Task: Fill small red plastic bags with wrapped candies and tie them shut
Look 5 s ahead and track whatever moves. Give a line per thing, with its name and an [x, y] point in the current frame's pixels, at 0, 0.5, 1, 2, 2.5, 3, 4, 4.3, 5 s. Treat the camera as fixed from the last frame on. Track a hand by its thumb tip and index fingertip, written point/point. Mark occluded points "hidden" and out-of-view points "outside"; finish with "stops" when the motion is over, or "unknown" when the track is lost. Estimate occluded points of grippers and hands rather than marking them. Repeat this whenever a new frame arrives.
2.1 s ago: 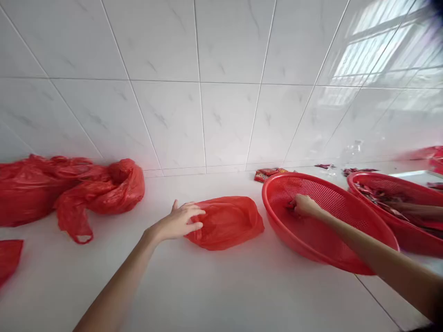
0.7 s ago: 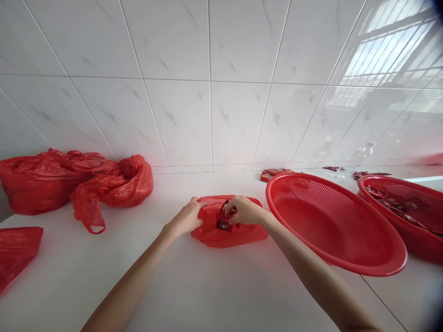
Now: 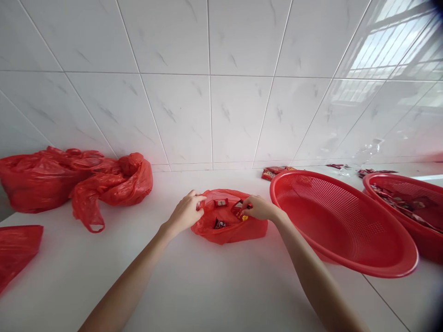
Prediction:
handful of wrapped candies: [233, 212] [240, 218] [237, 215] [231, 214] stops
left hand: [201, 208]/[209, 200] [204, 204]/[211, 197] [193, 193]/[199, 189] [194, 204]/[206, 198] [195, 204]/[206, 200] [196, 205]/[207, 202] stops
right hand: [245, 214]/[244, 217] [252, 219]/[251, 213] [253, 220]/[249, 214] [256, 216]/[251, 216] unknown

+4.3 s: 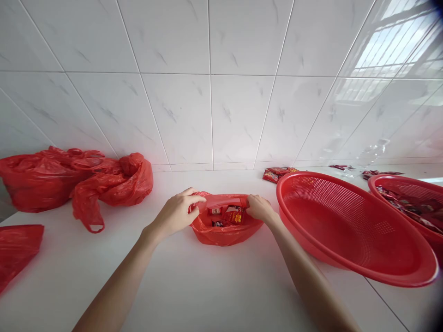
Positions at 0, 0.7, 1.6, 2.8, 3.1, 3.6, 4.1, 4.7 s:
small red plastic bag: [225, 223] [225, 224] [230, 212] stops
left hand: [197, 206]/[207, 205] [197, 207]/[208, 205] [192, 199]/[197, 193] [240, 178]/[244, 172] [234, 172]/[236, 170] [241, 187]/[241, 179] [239, 182]/[242, 179] [244, 178]/[241, 167]
right hand: [252, 210]/[248, 209] [254, 213]/[248, 211] [280, 166]/[280, 168] [254, 187]/[258, 162] [236, 192]/[233, 191] [249, 176]/[243, 182] [247, 176]/[245, 185] [244, 178]/[246, 186]

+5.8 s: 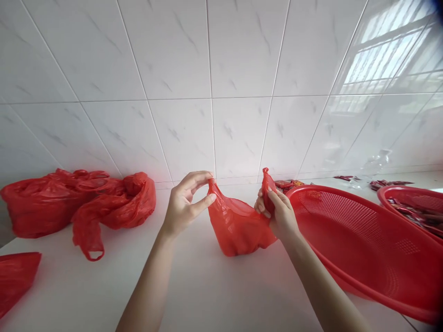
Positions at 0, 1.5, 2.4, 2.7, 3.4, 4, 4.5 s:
small red plastic bag: [239, 226] [236, 239] [233, 242] [233, 238] [236, 239] [235, 235] [232, 235]
left hand: [216, 195]/[215, 178] [236, 212]/[237, 214] [236, 207]/[232, 208] [231, 203]/[231, 202] [234, 209]/[241, 206] [222, 198]/[224, 192] [213, 191]/[211, 183]
right hand: [267, 188]/[261, 198] [241, 199]/[240, 207] [242, 210]/[228, 202] [243, 207]/[232, 204] [241, 217]/[236, 206] [242, 211]/[240, 212] [248, 225]/[246, 229]

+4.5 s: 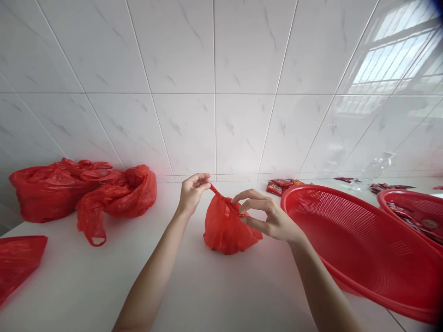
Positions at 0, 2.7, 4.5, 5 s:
small red plastic bag: [228, 227] [230, 214] hidden hidden
left hand: [212, 185]/[210, 177] [231, 188]/[229, 196] unknown
right hand: [244, 218]/[242, 221] [231, 215]/[228, 206] [274, 210]/[267, 197] [273, 214]/[265, 203]

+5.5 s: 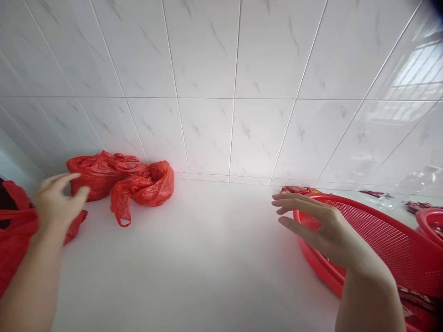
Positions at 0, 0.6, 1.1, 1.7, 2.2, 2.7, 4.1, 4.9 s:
small red plastic bag: [125, 196] [129, 162] [222, 207] [241, 209] [240, 206] [239, 219] [232, 224] [241, 227]
left hand: [98, 180]/[96, 176] [129, 144]/[127, 149] [225, 180]/[216, 192] [237, 197]/[237, 189] [241, 205]/[239, 214] [226, 227]/[218, 227] [219, 238]/[214, 231] [236, 222]/[241, 228]
right hand: [283, 221]/[274, 208] [281, 224]/[270, 209] [234, 222]/[230, 192] [267, 195]/[264, 194] [261, 196]/[262, 206] [262, 199]/[261, 188] [243, 227]/[249, 232] [255, 222]/[250, 229]

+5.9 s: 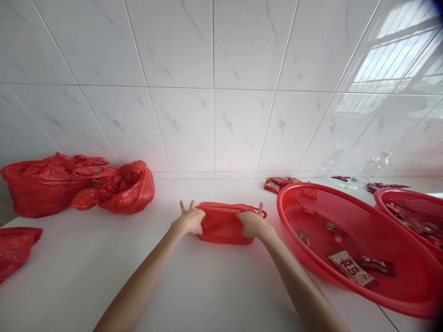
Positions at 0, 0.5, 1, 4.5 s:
handful of candy packets: [353, 259] [353, 259] [353, 259] [321, 226]
left hand: [197, 232]/[200, 229] [216, 218]/[216, 222] [202, 236]/[208, 221] [219, 228]/[221, 222]
right hand: [249, 232]/[241, 227] [242, 216]/[238, 219] [242, 232]/[243, 223] [317, 231]/[308, 222]

